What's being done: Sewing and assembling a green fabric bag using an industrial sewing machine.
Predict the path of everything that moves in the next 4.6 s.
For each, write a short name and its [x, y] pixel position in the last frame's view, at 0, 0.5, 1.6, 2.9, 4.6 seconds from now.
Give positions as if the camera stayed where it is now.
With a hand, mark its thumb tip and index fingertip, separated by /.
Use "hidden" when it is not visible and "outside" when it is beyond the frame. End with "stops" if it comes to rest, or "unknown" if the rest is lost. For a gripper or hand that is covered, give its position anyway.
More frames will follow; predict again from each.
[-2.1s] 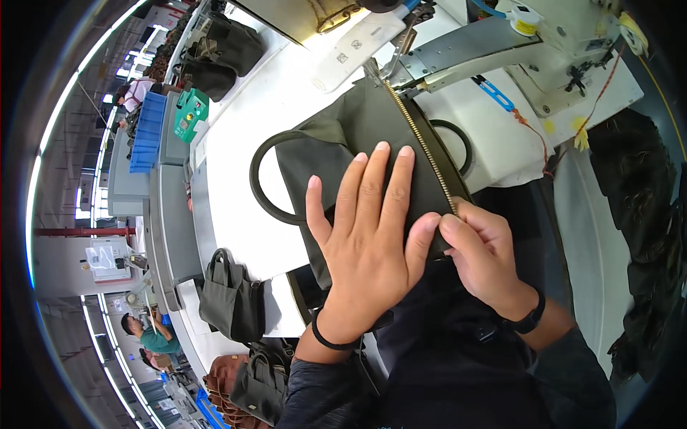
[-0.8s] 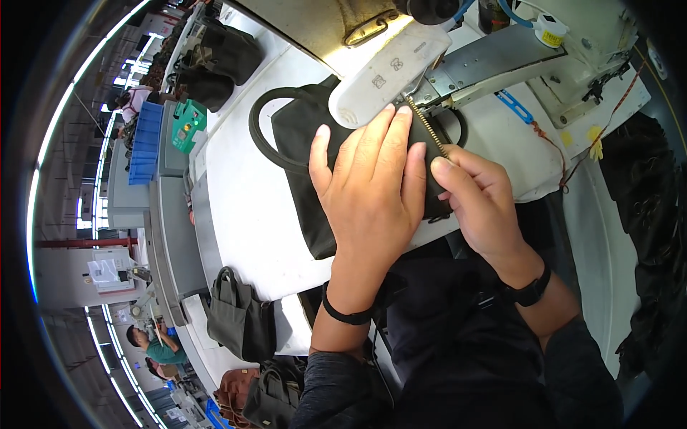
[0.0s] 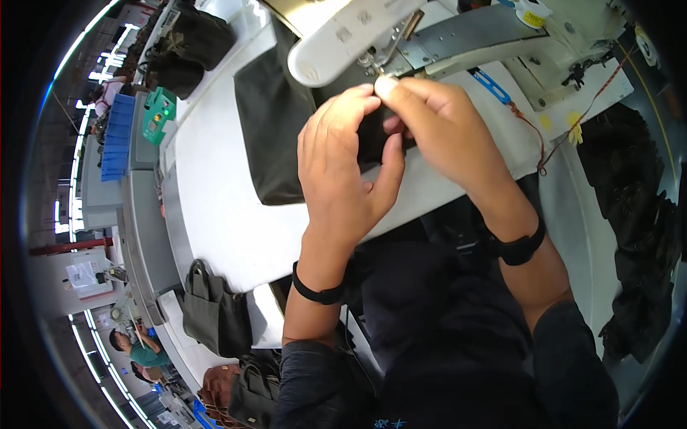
green fabric bag with gold zipper: [301, 113] [292, 115] [282, 103] [317, 117] [361, 197]
left hand: [390, 136]/[375, 98] [374, 123]/[376, 108] [365, 89]/[367, 79] [346, 63]/[341, 48] [361, 77]/[366, 60]
right hand: [388, 85]/[396, 121] [393, 98]/[391, 117] [400, 56]/[397, 64] [393, 47]/[392, 67] unknown

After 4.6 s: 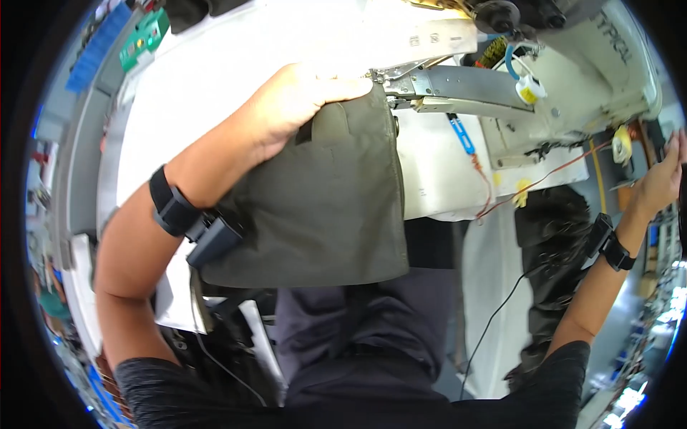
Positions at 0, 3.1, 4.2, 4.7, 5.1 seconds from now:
green fabric bag with gold zipper: [317, 193] [323, 183] [334, 185] [342, 177] [345, 176]
left hand: [363, 84]/[369, 72] [352, 85]/[352, 77] [357, 95]/[348, 76] [373, 106]/[362, 72] [373, 103]/[374, 72]

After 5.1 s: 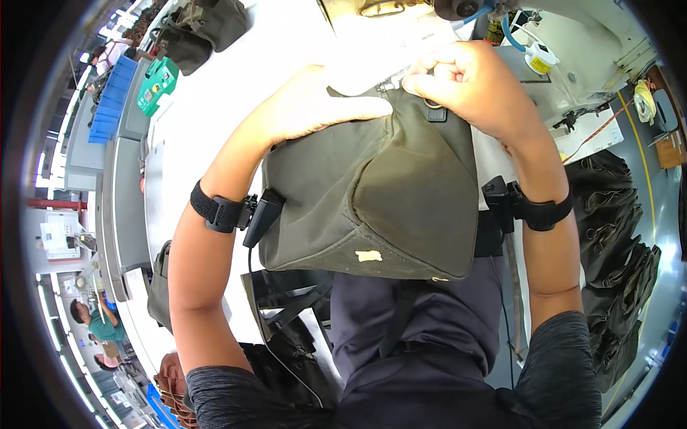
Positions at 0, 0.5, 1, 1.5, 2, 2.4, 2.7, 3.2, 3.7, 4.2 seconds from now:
green fabric bag with gold zipper: [370, 182] [370, 174] [323, 164] [341, 101] [303, 112] [311, 111] [308, 126] [300, 116] [291, 108] [318, 115]
left hand: [384, 107]/[380, 75] [395, 102]/[408, 46] [278, 69]/[285, 37] [331, 173]/[328, 101] [355, 150]/[375, 101] [369, 154]/[376, 98] [383, 164]/[385, 105] [377, 133]/[362, 99] [382, 116]/[365, 94] [374, 114]/[365, 114]
right hand: [415, 82]/[424, 85] [411, 80]/[417, 79] [393, 132]/[406, 117] [376, 140]/[382, 120] [419, 75]/[401, 137] [402, 104]/[398, 141] [408, 115]/[386, 118] [415, 118]/[403, 114] [393, 143]/[388, 122] [394, 142]/[387, 130]

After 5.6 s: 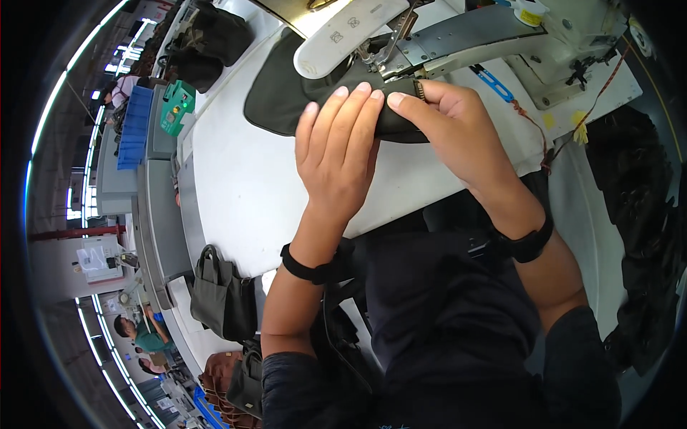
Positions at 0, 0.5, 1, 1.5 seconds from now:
left hand: [365, 126]/[371, 90] [370, 124]/[373, 84] [356, 115]/[374, 85] [365, 117]/[377, 77]
right hand: [396, 102]/[404, 124] [403, 73]/[405, 101] [427, 53]/[422, 55] [400, 64]/[406, 62]

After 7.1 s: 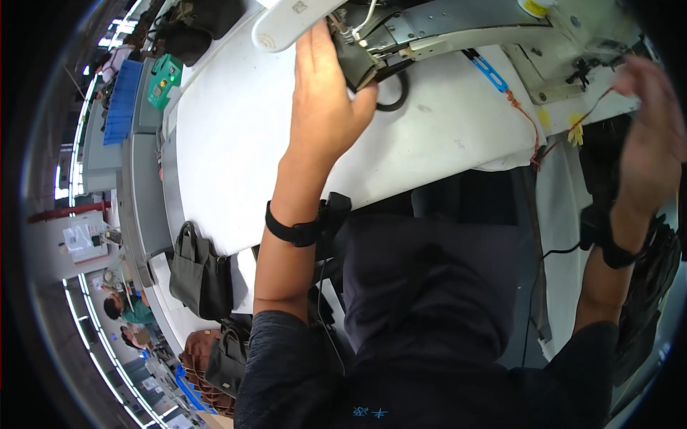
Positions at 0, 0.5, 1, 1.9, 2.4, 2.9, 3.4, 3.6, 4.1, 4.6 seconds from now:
blue thread snips: [488, 71] [481, 81] [477, 87] [495, 91] stops
left hand: [366, 73]/[332, 13] [342, 76]/[350, 57] [350, 76]/[354, 57] [351, 76]/[351, 60] [331, 60]/[330, 54] [342, 62]/[338, 51] [345, 79]/[355, 62] [336, 83]/[350, 63] [347, 90]/[362, 60] [347, 88]/[349, 61]
right hand: [644, 81]/[623, 54] [406, 8]/[412, 6] [488, 104]/[484, 88] [369, 69]/[359, 77] [364, 74]/[360, 86] [365, 75]/[373, 93] [363, 78]/[360, 83] [363, 78]/[359, 82] [374, 82]/[359, 91] [369, 66]/[367, 91]

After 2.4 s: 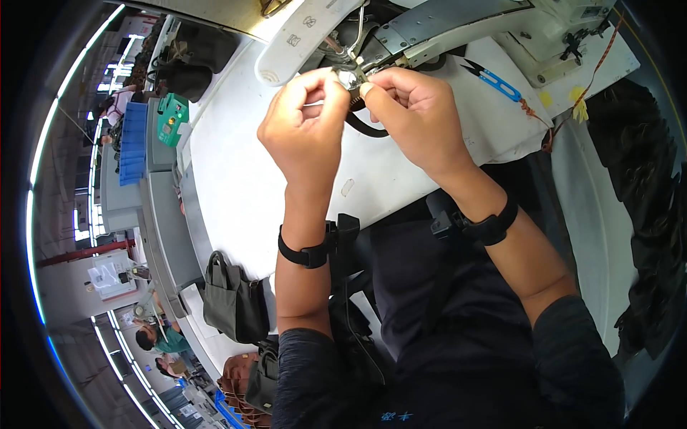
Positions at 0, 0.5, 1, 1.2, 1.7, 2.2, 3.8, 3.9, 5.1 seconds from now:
left hand: [333, 80]/[331, 74] [344, 80]/[339, 71] [350, 97]/[356, 79] [343, 102]/[352, 80] [354, 107]/[363, 76] [354, 105]/[351, 79] [356, 101]/[357, 82] [356, 102]/[358, 82] [349, 82]/[349, 75]
right hand: [367, 89]/[366, 101] [368, 90]/[379, 106] [367, 93]/[365, 98] [367, 93]/[364, 97] [378, 96]/[365, 106] [371, 81]/[373, 106] [381, 87]/[366, 94] [380, 88]/[367, 95] [380, 82]/[369, 101]

